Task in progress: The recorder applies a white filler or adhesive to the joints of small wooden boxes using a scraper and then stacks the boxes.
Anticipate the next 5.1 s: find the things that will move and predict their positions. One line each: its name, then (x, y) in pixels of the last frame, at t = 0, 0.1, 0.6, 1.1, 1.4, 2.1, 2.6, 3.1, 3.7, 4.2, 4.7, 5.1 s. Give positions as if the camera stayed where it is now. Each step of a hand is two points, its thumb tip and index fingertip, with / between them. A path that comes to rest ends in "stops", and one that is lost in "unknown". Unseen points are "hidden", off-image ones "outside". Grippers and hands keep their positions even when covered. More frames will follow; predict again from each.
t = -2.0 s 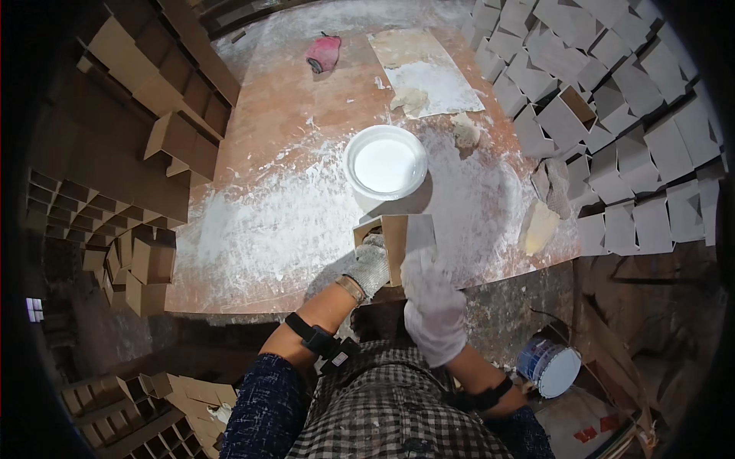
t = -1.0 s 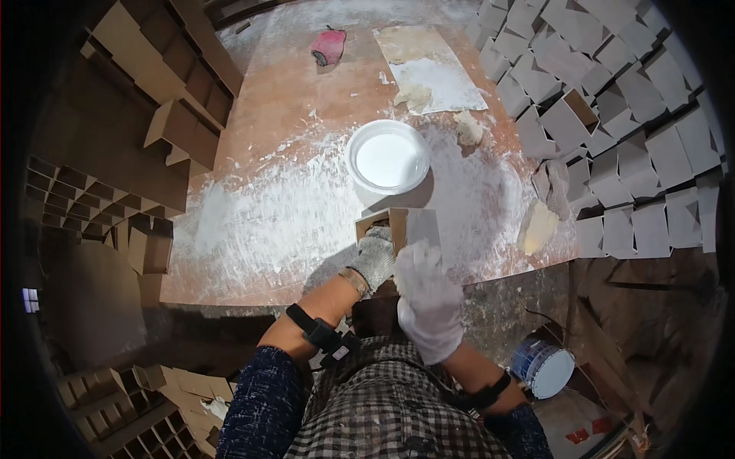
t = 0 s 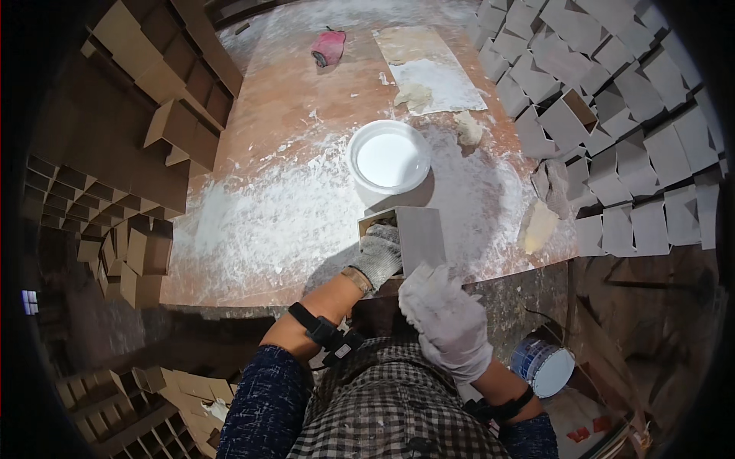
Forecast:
small wooden box: (408, 239) (407, 236) (414, 238) (401, 241) (393, 240) (387, 239) (380, 264) (393, 248) stops
small paste-soaked sponge: (424, 278) (430, 253) (427, 281) (472, 239) (444, 221) (464, 297) (474, 283) (449, 270) (447, 242) (439, 212) (420, 210) (416, 219)
left hand: (407, 251)/(402, 241) (409, 253)/(406, 238) (411, 253)/(406, 248) (403, 251)/(399, 235) (401, 245)/(401, 230) (381, 243)/(384, 234) (371, 256)/(378, 245) (392, 260)/(397, 244) (403, 258)/(405, 239) (411, 256)/(409, 240) (414, 255)/(412, 229) (413, 259)/(415, 243)
right hand: (426, 316)/(413, 286) (434, 289)/(423, 259) (426, 305)/(415, 280) (465, 253)/(458, 226) (440, 244)/(426, 217) (447, 323)/(441, 294) (440, 302)/(438, 274) (421, 283)/(424, 265) (428, 265)/(432, 236) (420, 237)/(426, 210) (412, 240)/(408, 212) (418, 247)/(410, 224)

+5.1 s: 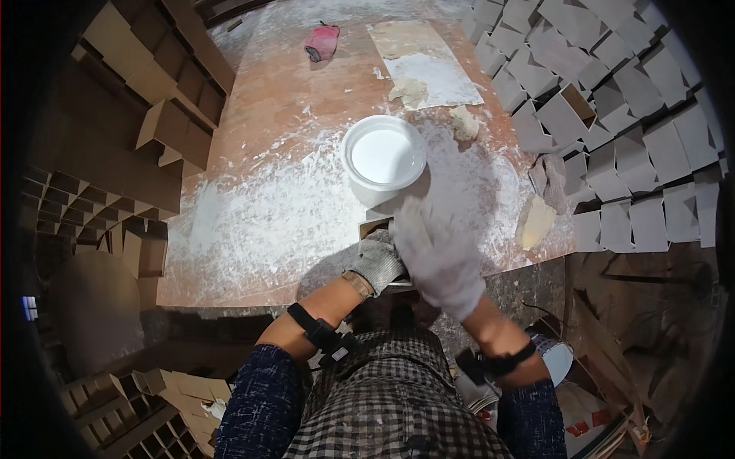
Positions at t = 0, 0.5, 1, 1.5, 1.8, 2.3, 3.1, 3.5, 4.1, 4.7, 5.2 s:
small wooden box: (393, 243) (399, 250) (401, 252) (398, 248) (396, 254) (388, 257) (366, 279) (399, 266) (394, 257) (380, 258) (379, 258)
small paste-soaked sponge: (411, 221) (446, 242) (443, 287) (412, 280) (446, 237) (451, 253) (447, 101) stops
large pale yellow sponge sheet: (535, 221) (535, 221) (535, 221) (535, 221) (535, 221) (535, 221) (535, 221) (506, 225) (426, 233) (418, 252) (434, 242)
left hand: (409, 256)/(410, 240) (397, 253)/(392, 246) (397, 253)/(393, 245) (393, 257)/(397, 245) (389, 259)/(390, 248) (386, 260)/(388, 243) (366, 273)/(365, 260) (382, 270)/(382, 250) (398, 265)/(394, 249) (389, 255)/(388, 243) (385, 262)/(384, 246)
right hand: (414, 245)/(405, 223) (444, 273)/(440, 244) (443, 305)/(436, 278) (411, 303)/(407, 278) (447, 260)/(442, 231) (459, 277)/(447, 255) (506, 223)/(518, 195) (528, 223)/(537, 203) (418, 261)/(428, 224) (434, 275)/(424, 251) (441, 253)/(438, 247)

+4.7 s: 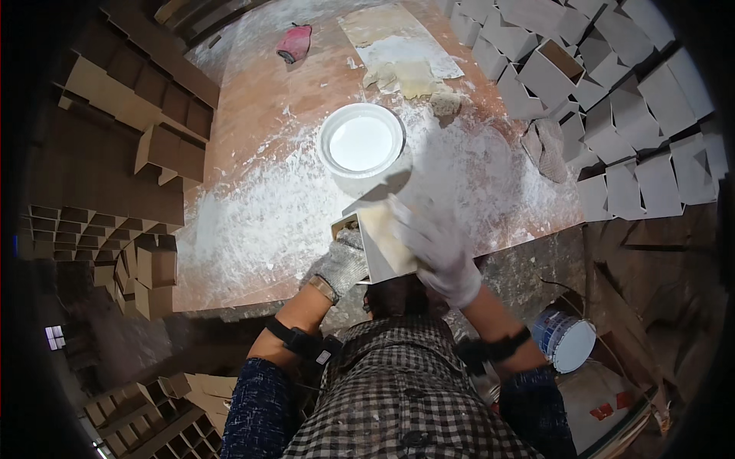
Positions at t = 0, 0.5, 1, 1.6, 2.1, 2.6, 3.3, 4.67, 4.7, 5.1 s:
small wooden box: (378, 244) (376, 244) (383, 240) (381, 253) (378, 234) (386, 240) (388, 243) (377, 244) (373, 241) (377, 221)
large pale yellow sponge sheet: (393, 235) (404, 224) (408, 263) (418, 273) (411, 252) (397, 233) (421, 302) (416, 257) (414, 251) (400, 192)
left hand: (386, 241)/(385, 229) (381, 249)/(381, 232) (391, 240)/(392, 226) (377, 239)/(388, 224) (390, 248)/(397, 235) (391, 242)/(397, 236) (381, 243)/(384, 234) (374, 235)/(384, 220) (373, 232)/(382, 219) (380, 215)/(385, 200)
right hand: (416, 258)/(401, 233) (419, 234)/(412, 228) (418, 278)/(411, 255) (434, 285)/(428, 262) (406, 263)/(397, 253) (391, 249)/(378, 237) (428, 308)/(423, 295) (426, 264)/(420, 246) (427, 259)/(419, 239) (408, 198)/(398, 186)

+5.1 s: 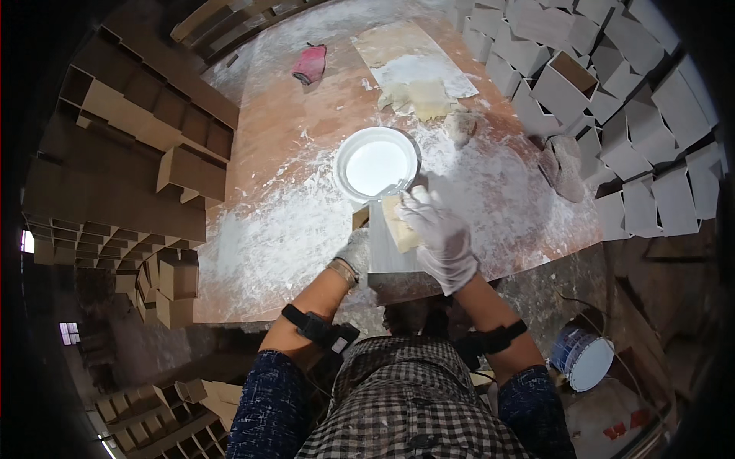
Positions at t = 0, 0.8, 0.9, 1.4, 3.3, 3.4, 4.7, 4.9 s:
small wooden box: (390, 244) (394, 253) (402, 255) (404, 255) (403, 269) stops
large pale yellow sponge sheet: (408, 220) (401, 272) (412, 308) (409, 312) (425, 259) (427, 264) (420, 344) (435, 244)
left hand: (393, 239)/(398, 223) (396, 258)/(398, 249) (402, 263)/(402, 248) (402, 264)/(404, 245) (404, 279)/(407, 263) (408, 280)/(412, 266) (400, 278)/(402, 263) (404, 274)/(407, 257)
right hand: (416, 225)/(405, 215) (397, 287)/(385, 275) (404, 314)/(395, 304) (405, 324)/(392, 315) (419, 271)/(412, 253) (420, 280)/(413, 262) (421, 339)/(414, 334) (448, 257)/(444, 236)

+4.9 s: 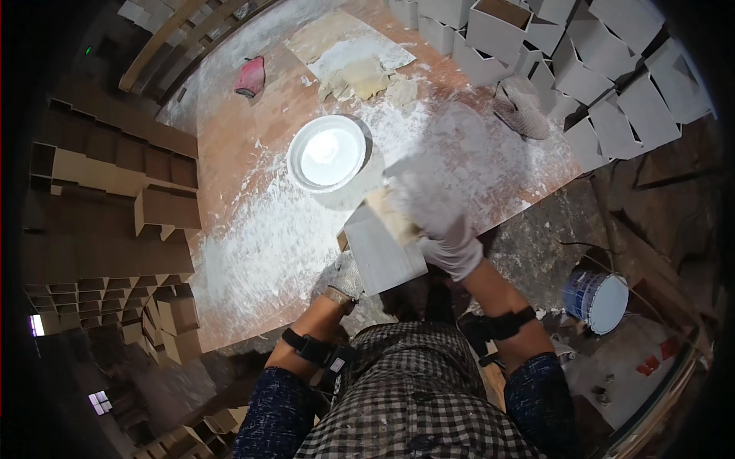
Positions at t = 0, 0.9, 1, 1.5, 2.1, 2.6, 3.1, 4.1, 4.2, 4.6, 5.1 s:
small wooden box: (382, 250) (387, 248) (379, 250) (369, 251) (369, 252) (378, 251) (358, 250) (367, 254) (354, 261) (301, 290) (291, 320)
large pale yellow sponge sheet: (397, 216) (434, 308) (442, 286) (424, 272) (397, 235) (463, 220) (477, 176) stops
grey-pink rag: (521, 108) (521, 108) (521, 108) (521, 108) (521, 108) (521, 108) (498, 92) (320, 252) (321, 295) (258, 295) (277, 299)
left hand: (384, 256)/(384, 238) (379, 257)/(377, 242) (375, 258)/(373, 242) (364, 255)/(368, 243) (364, 248)/(372, 236) (368, 250)/(371, 237) (361, 263)/(357, 248) (358, 268)/(354, 241) (346, 271)/(336, 238) (297, 303)/(296, 274) (289, 332)/(294, 317)
right hand: (410, 224)/(397, 204) (431, 315)/(419, 308) (451, 292)/(441, 283) (420, 283)/(410, 279) (403, 248)/(385, 237) (474, 236)/(471, 206) (485, 132)/(485, 114) (357, 244)/(337, 245) (388, 296)/(369, 314) (308, 281)/(286, 264) (289, 300)/(289, 291)

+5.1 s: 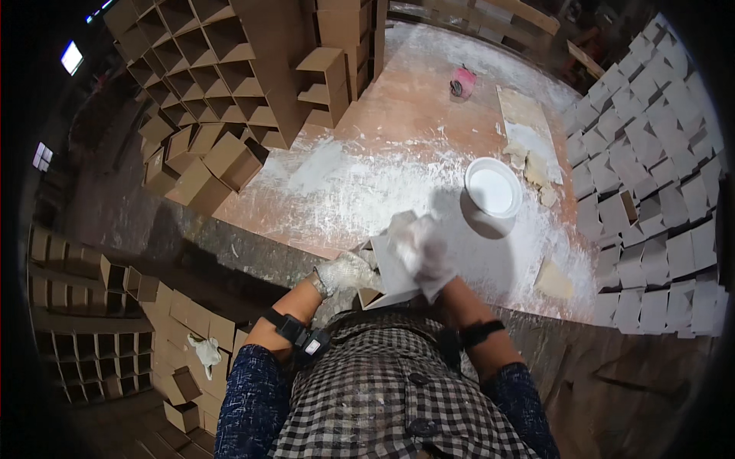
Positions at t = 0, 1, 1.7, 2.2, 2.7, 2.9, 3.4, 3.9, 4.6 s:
small wooden box: (390, 267) (388, 243) (400, 231) (393, 241) (399, 227) (402, 223) (398, 223) (390, 242) (392, 232)
grey-pink rag: (413, 243) (406, 238) (411, 247) (454, 225) (421, 275) (445, 216) (406, 282) (456, 223) (433, 213)
left hand: (379, 275)/(393, 267) (382, 244)/(390, 239) (400, 245)/(406, 230) (407, 238)/(415, 227) (404, 235)/(411, 224) (407, 233)/(416, 221) (402, 224)/(411, 215) (402, 227)/(412, 216) (404, 214)/(411, 200)
right hand: (393, 251)/(401, 245) (389, 227)/(392, 228) (399, 254)/(393, 237) (408, 237)/(407, 203) (414, 286)/(409, 268) (436, 232)/(438, 213) (410, 286)/(394, 278) (413, 229)/(407, 198) (394, 218)/(392, 190)

